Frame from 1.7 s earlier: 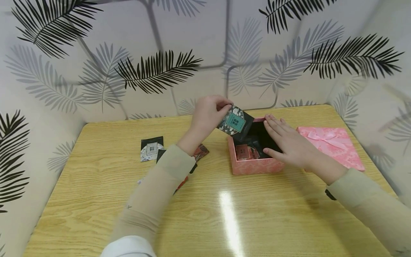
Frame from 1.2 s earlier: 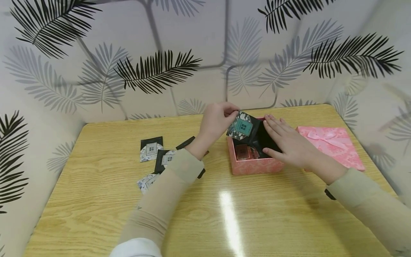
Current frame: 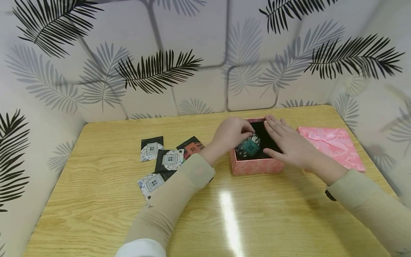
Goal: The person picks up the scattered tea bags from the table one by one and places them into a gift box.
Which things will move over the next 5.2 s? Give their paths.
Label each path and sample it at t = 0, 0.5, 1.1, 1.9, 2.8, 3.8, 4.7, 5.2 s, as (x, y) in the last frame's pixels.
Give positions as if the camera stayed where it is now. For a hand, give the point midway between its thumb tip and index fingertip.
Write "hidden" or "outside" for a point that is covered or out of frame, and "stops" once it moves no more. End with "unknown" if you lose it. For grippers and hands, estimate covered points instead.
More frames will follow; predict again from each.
left hand: (250, 132) (249, 132) (246, 129) (228, 120) (192, 123) (160, 130) (162, 142) (165, 147)

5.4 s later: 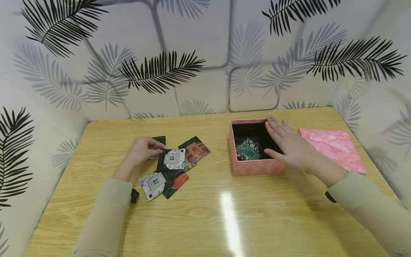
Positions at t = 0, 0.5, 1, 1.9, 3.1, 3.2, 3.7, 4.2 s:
white and black tea bag: (171, 159) (171, 157) (171, 151) (183, 139) (225, 125) (229, 126) (245, 133) (252, 140)
left hand: (167, 148) (166, 146) (163, 142) (173, 131) (212, 116) (216, 117) (233, 121) (243, 125)

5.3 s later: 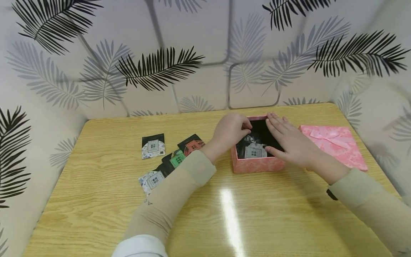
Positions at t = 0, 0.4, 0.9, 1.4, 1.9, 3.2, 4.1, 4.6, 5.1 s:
left hand: (249, 130) (248, 128) (240, 124) (223, 120) (202, 121) (155, 130) (147, 135) (151, 136) (151, 137)

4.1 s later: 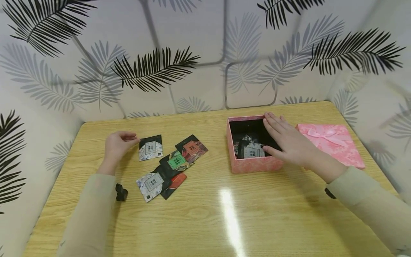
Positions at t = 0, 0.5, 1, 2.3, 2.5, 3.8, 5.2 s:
white and black tea bag: (151, 148) (151, 148) (152, 150) (146, 146) (149, 145) (208, 131) (249, 136)
left hand: (144, 137) (148, 137) (148, 138) (140, 136) (143, 134) (201, 115) (240, 120)

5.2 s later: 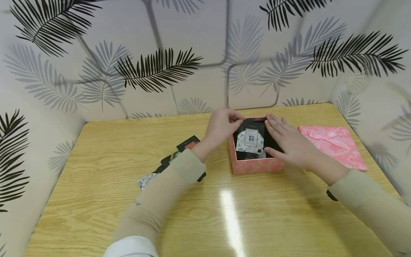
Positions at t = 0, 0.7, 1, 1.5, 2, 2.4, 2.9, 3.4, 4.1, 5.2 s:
white and black tea bag: (250, 137) (250, 145) (251, 147) (250, 151) stops
left hand: (241, 121) (246, 127) (248, 129) (246, 128) (236, 122) (220, 121) (200, 123) (189, 126) (187, 137) (192, 143)

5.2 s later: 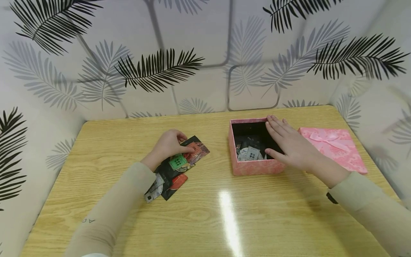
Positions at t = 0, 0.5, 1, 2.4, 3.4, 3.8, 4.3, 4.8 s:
orange and black tea bag: (195, 150) (194, 148) (193, 148) (191, 134) (214, 123) (229, 122) (242, 130) (247, 139)
left hand: (193, 144) (193, 143) (191, 141) (182, 124) (203, 112) (217, 112) (231, 119) (240, 126)

